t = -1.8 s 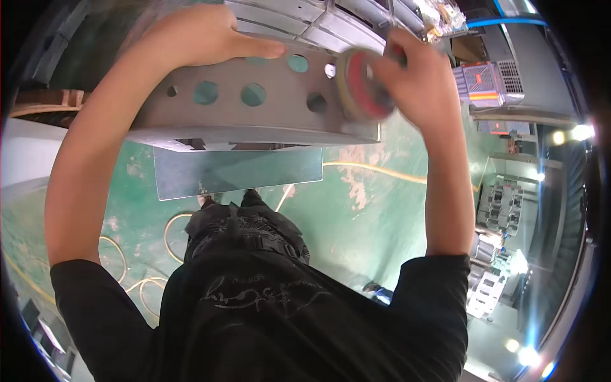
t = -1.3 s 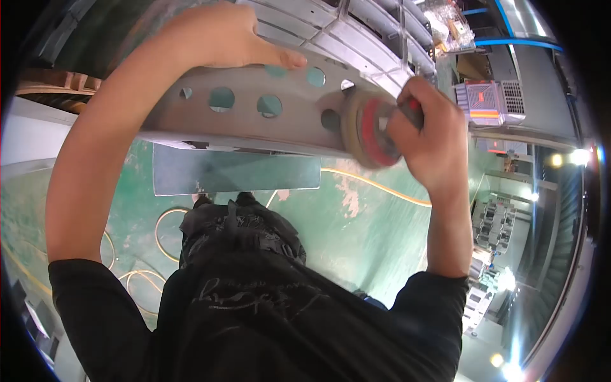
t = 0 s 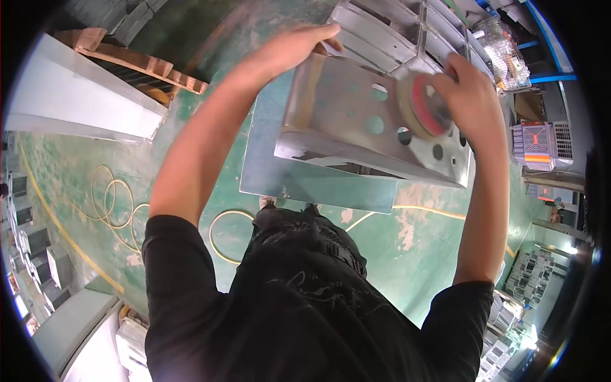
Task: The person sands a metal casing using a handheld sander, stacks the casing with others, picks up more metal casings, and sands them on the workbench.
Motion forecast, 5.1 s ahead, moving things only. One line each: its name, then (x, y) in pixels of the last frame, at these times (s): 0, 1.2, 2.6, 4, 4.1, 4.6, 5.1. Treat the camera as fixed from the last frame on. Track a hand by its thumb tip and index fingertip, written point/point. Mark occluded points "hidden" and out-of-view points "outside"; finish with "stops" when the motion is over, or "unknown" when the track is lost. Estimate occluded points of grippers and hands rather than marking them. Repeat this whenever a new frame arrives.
red pneumatic disc sander: (430, 105) (293, 110) (380, 258) (415, 221) (417, 212) (405, 142) (402, 122)
gray metal casing with cutouts: (372, 122) (373, 151) (398, 144) (374, 140) (379, 141) (363, 133) (352, 133)
left hand: (340, 31)/(339, 47) (306, 63)/(327, 65) (284, 168)/(265, 96) (394, 118)/(384, 101) (395, 119)/(392, 99) (278, 143)/(266, 120) (282, 139)/(264, 122)
right hand: (436, 82)/(441, 79) (290, 75)/(312, 68) (387, 255)/(389, 260) (418, 221)/(421, 223) (417, 212)/(423, 210) (409, 134)/(418, 129) (405, 112)/(416, 111)

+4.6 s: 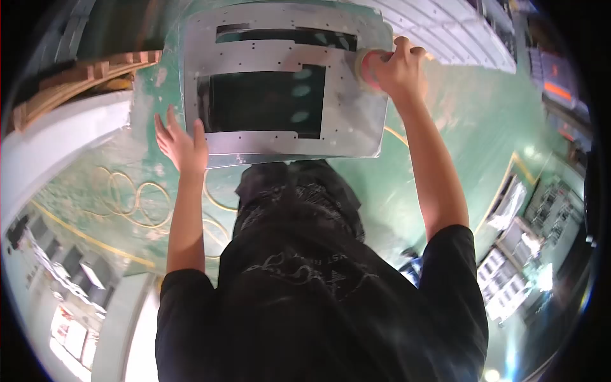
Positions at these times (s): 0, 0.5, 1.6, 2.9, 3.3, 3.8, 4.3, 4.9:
red pneumatic disc sander: (375, 70) (296, 54) (226, 143) (115, 215) (64, 276) (47, 246) (22, 187) (200, 1)
gray metal casing with cutouts: (284, 81) (270, 84) (243, 96) (214, 107) (214, 107) (214, 107) (224, 94) (253, 75)
left hand: (196, 120)/(168, 107) (203, 110)/(177, 102) (206, 113)/(183, 104) (203, 212)/(202, 208) (206, 219)/(210, 219) (186, 140)/(180, 131) (212, 119)/(188, 102) (211, 119)/(185, 102)
right hand: (378, 58)/(395, 47) (369, 26)/(389, 22) (328, 85)/(344, 79) (183, 147)/(190, 134) (161, 113)/(166, 100) (182, 35)/(200, 17) (162, 24)/(180, 8) outside

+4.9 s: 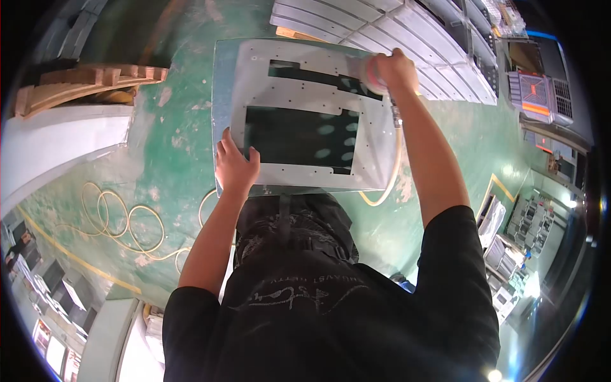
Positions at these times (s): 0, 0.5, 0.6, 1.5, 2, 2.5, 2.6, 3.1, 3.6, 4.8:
red pneumatic disc sander: (378, 74) (380, 111) (342, 102) (252, 132) (398, 213) (407, 165) (388, 152) (334, 132) stops
gray metal casing with cutouts: (310, 117) (308, 123) (305, 122) (319, 127) (330, 128) (324, 170) (301, 210) (268, 332) (339, 339) (521, 214)
left hand: (251, 149)/(225, 129) (252, 149)/(226, 128) (251, 148)/(226, 128) (226, 226)/(214, 219) (321, 192)/(320, 172) (291, 189)/(265, 197) (261, 206)/(243, 220) (242, 342)/(227, 333) (351, 350)/(340, 332) (508, 209)/(508, 210)
right hand: (383, 56)/(391, 55) (387, 97)/(395, 95) (346, 89)/(356, 83) (246, 122)/(260, 108) (406, 213)/(412, 214) (413, 164)/(416, 159) (391, 151)/(394, 141) (328, 130)/(327, 112) (367, 203)/(381, 188) (528, 235)/(534, 231)

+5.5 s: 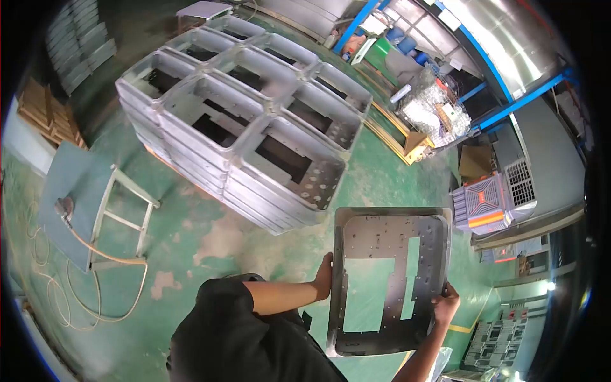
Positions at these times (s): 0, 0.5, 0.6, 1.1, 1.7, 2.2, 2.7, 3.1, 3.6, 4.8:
gray metal casing with cutouts: (390, 280) (403, 201) (400, 181) (347, 116) (323, 112) (319, 117) (320, 113) (323, 113) (322, 115) (313, 110)
left hand: (329, 251)/(345, 263) (381, 191)/(359, 183) (379, 177)/(356, 172) (336, 112)/(314, 114) (314, 114)/(298, 122) (336, 175)/(331, 164) (342, 154)/(341, 148) (340, 152)/(336, 148) (341, 153)/(339, 148) (384, 230)/(382, 235)
right hand: (436, 297)/(439, 282) (438, 197)/(436, 187) (434, 172)/(432, 164) (375, 104)/(369, 98) (347, 91)/(340, 87) (344, 92)/(332, 89) (343, 92)/(333, 88) (346, 91)/(336, 88) (347, 93)/(336, 88) (349, 94)/(346, 93)

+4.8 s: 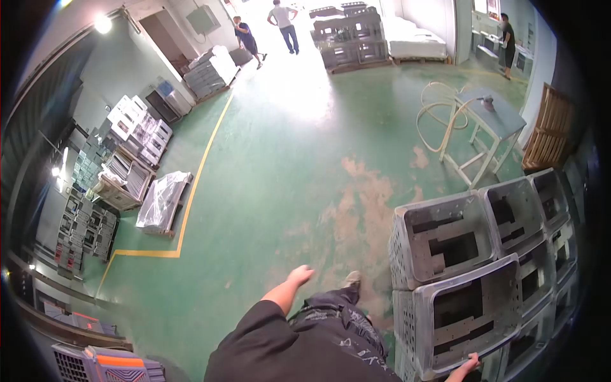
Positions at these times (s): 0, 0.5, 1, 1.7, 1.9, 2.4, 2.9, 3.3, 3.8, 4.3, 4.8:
left hand: (313, 272)/(308, 272) (294, 302)/(294, 305) (309, 175)/(310, 177) (324, 169)/(321, 174) (349, 149)/(347, 152) (404, 76)/(403, 78) (405, 78)/(401, 81) (431, 68)/(429, 71) (512, 83)/(512, 85) (527, 106)/(526, 108) (549, 144)/(548, 144)
right hand: (471, 356)/(471, 358) (473, 359)/(478, 361) (460, 217)/(468, 210) (403, 113)/(403, 113) (429, 101)/(432, 103) (457, 93)/(460, 96) (487, 90)/(489, 94) (499, 104)/(501, 111) (496, 103)/(497, 106) (493, 103)/(493, 108) (515, 123)/(513, 126)

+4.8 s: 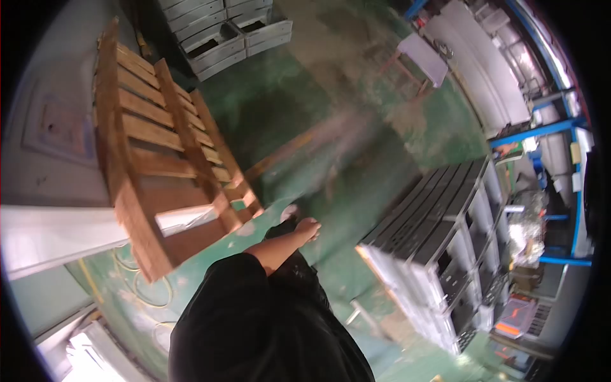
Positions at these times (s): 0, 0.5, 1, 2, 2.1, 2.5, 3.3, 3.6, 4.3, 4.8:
gray metal casing with cutouts: (210, 48) (210, 48) (210, 48) (210, 48) (209, 47) (208, 47) (217, 31) (225, 16) (283, 7) (333, 16)
gray metal casing with cutouts: (260, 26) (260, 26) (260, 26) (260, 26) (258, 32) (262, 27) (311, 13) (325, 29) (281, 101) (239, 96)
left hand: (319, 226)/(317, 231) (302, 128)/(304, 132) (211, 145)/(212, 154) (232, 32)/(225, 36) (232, 29)/(224, 34) (232, 28)/(227, 35) (227, 10)/(217, 12) outside (289, 2)/(285, 4) (347, 16)/(342, 18)
right hand: (315, 324)/(318, 323) (387, 226)/(386, 227) (320, 55)/(322, 55) (263, 28)/(261, 28) (266, 32)/(265, 33) (271, 28)/(271, 28) (309, 13)/(312, 16) (309, 25)/(321, 32) (286, 82)/(279, 94) (248, 79)/(241, 83)

